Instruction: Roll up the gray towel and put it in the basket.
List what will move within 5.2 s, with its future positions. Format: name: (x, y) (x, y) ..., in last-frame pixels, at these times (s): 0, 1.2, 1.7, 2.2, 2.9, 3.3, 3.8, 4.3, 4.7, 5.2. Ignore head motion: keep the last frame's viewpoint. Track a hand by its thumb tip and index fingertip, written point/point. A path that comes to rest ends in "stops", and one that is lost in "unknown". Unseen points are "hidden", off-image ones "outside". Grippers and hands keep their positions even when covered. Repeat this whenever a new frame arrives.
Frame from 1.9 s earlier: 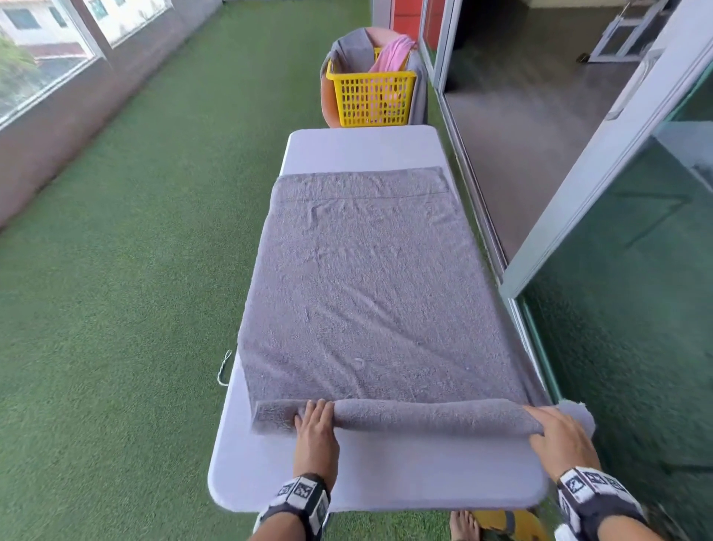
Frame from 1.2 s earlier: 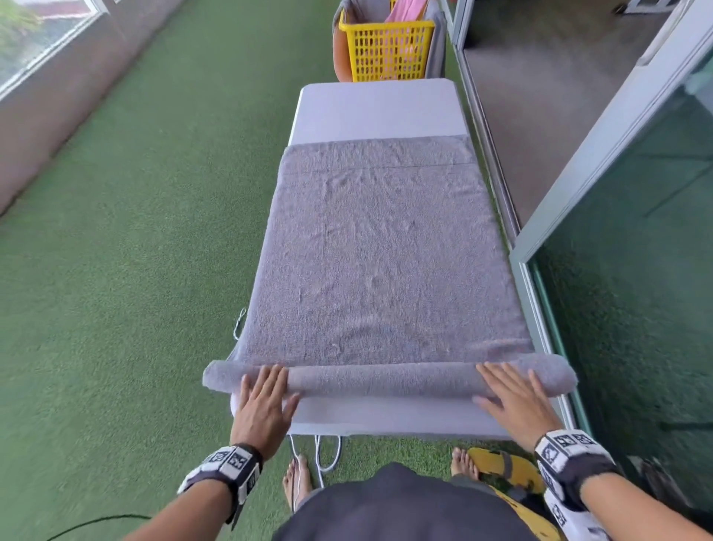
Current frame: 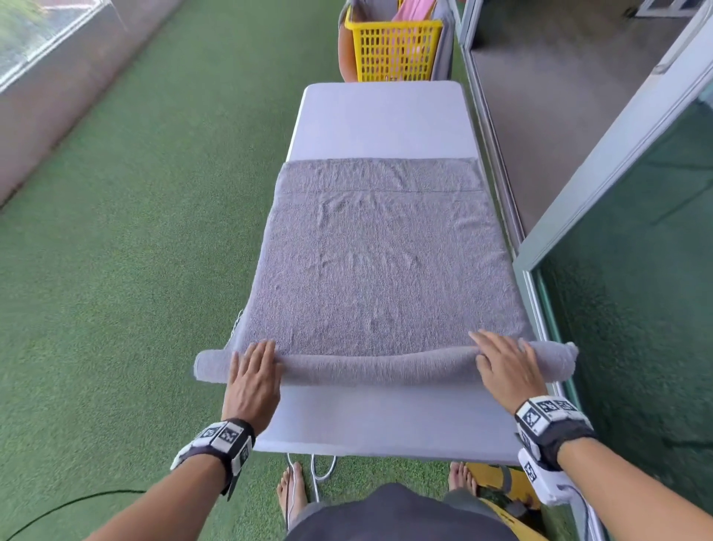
gray towel: (384, 279) (392, 301) (390, 290) (388, 291) (390, 297) (392, 298) (389, 313) (391, 354) (393, 348) (393, 338)
left hand: (277, 370)/(273, 348) (305, 415)/(308, 376) (305, 387)/(310, 367) (292, 383)/(302, 369) (287, 360)/(297, 349) (307, 366)/(307, 357) (308, 405)/(307, 362) (286, 460)/(300, 412) (300, 394)/(305, 363) (309, 368)/(310, 353)
right hand: (475, 356)/(469, 333) (494, 439)/(483, 390) (489, 407)/(481, 367) (493, 345)/(491, 329) (491, 350)/(488, 326) (488, 369)/(477, 345) (476, 395)/(478, 349) (482, 447)/(485, 395) (485, 395)/(475, 369) (481, 380)/(469, 349)

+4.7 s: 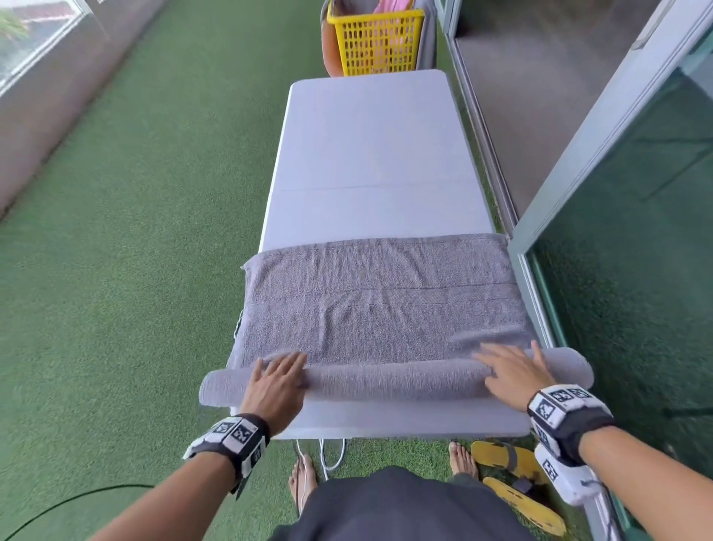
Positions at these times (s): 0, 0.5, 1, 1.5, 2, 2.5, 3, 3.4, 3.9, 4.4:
left hand: (303, 381)/(306, 352) (310, 356)/(310, 342) (312, 350)/(314, 336) (316, 354)/(313, 345) (315, 368)/(314, 357) (316, 350)/(314, 327) (314, 349)/(312, 324) (321, 357)/(317, 352) (323, 343)/(320, 324) (367, 355)/(358, 321)
right hand: (482, 371)/(471, 347) (477, 356)/(465, 329) (476, 355)/(464, 334) (477, 353)/(465, 328) (476, 359)/(466, 336) (471, 341)/(462, 318) (457, 345)/(451, 313) (455, 361)/(449, 337) (446, 341)/(435, 315) (394, 368)/(394, 322)

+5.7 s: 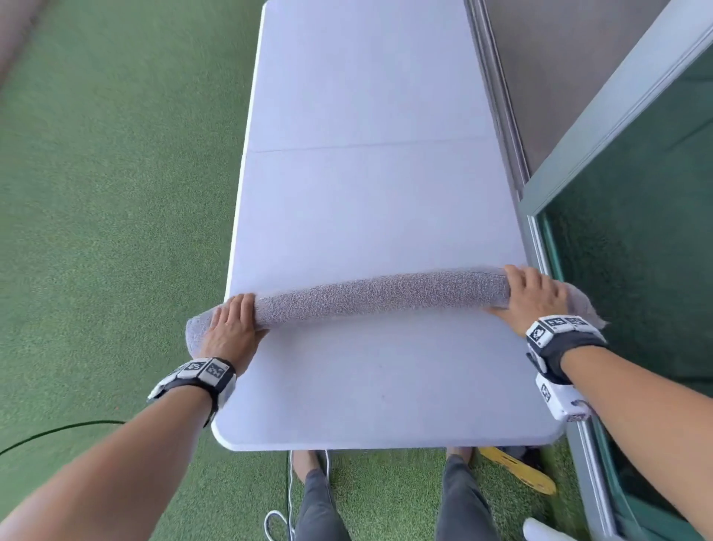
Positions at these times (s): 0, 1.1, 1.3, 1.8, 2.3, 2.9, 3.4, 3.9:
gray towel: (390, 294) (392, 344) (342, 337) hidden hidden hidden hidden hidden
left hand: (270, 329)/(251, 301) (369, 464)/(374, 428) (284, 530)/(290, 503) unknown
right hand: (481, 317)/(508, 278) (370, 384)/(422, 313) (335, 362)/(368, 311) unknown

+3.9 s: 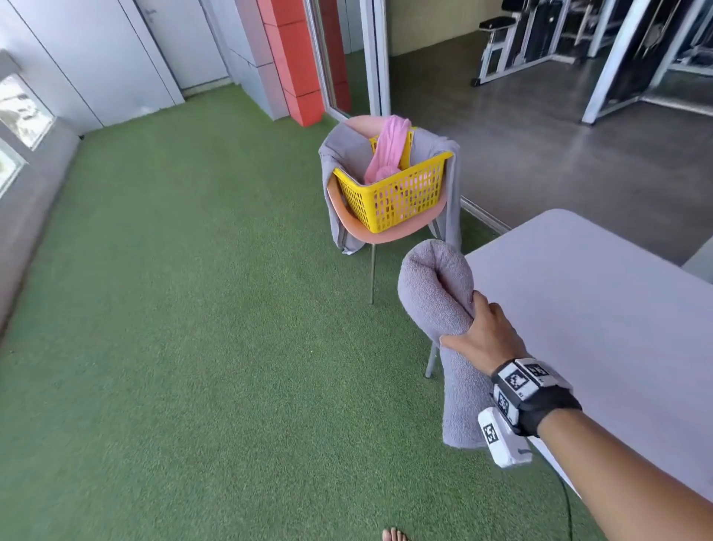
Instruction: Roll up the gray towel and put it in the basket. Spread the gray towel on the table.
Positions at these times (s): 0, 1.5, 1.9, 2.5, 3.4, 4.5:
gray towel: (345, 156) (345, 156) (345, 156) (343, 151) (336, 117) (216, 122)

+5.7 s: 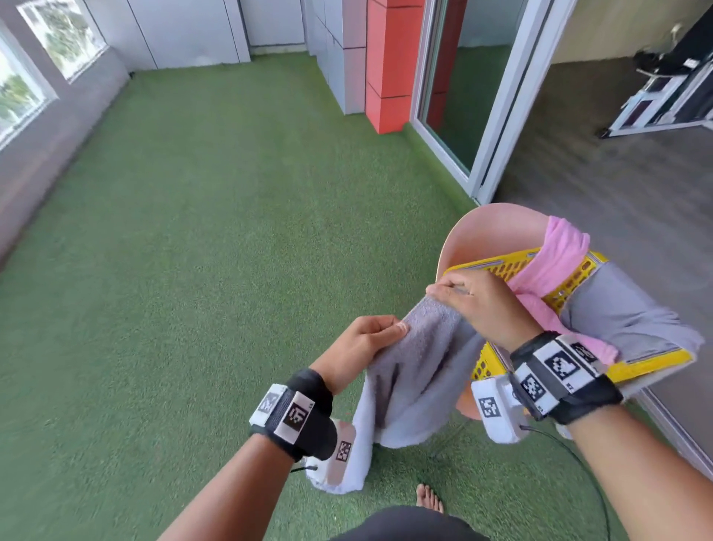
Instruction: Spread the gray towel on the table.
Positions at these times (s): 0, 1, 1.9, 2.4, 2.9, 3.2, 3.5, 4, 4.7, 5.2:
gray towel: (410, 379) (389, 364) (388, 379) (391, 365) (378, 366) (378, 358) (379, 364) (375, 378) (384, 371) (390, 373)
left hand: (408, 329)/(397, 348) (393, 287)/(381, 312) (410, 272)/(387, 299) (401, 261)/(383, 289) (391, 245)/(379, 274) (391, 249)/(363, 282) (399, 257)/(370, 294) (401, 250)/(368, 286) (394, 240)/(364, 275) (394, 251)/(364, 281)
right hand: (429, 286)/(438, 303) (429, 267)/(422, 282) (413, 277)/(417, 299) (433, 225)/(433, 260) (376, 266)/(386, 286) (388, 253)/(399, 277) (425, 224)/(423, 250) (406, 260)/(404, 281) (398, 252)/(387, 272) (426, 244)/(416, 265)

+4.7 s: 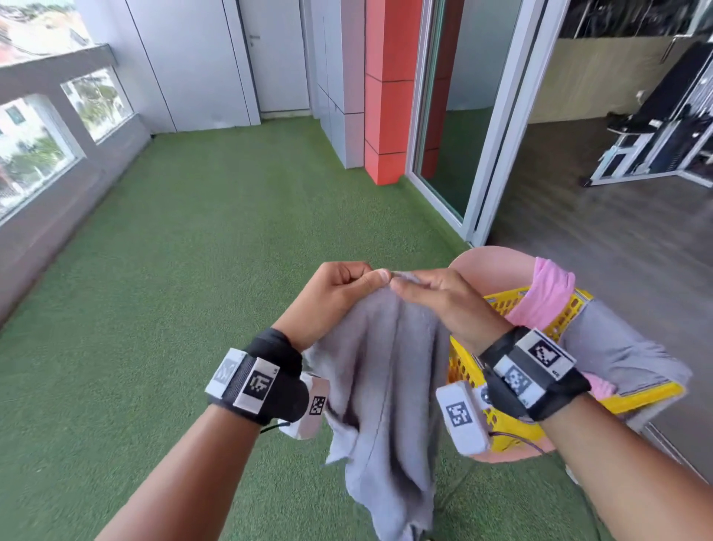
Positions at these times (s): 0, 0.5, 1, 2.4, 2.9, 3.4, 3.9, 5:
gray towel: (384, 402) (391, 403) (381, 400) (379, 362) (365, 375) (418, 404) (600, 475) outside
left hand: (387, 273)/(364, 302) (387, 282)/(363, 307) (379, 279)/(382, 297) (382, 262)/(375, 287) (372, 277)/(359, 301) (440, 324)/(415, 350) (594, 406)/(548, 424) outside
right hand: (391, 283)/(383, 300) (413, 276)/(407, 295) (388, 306)/(402, 325) (414, 227)/(414, 247) (374, 280)/(390, 296) (437, 338)/(476, 354) (667, 405)/(659, 421) outside

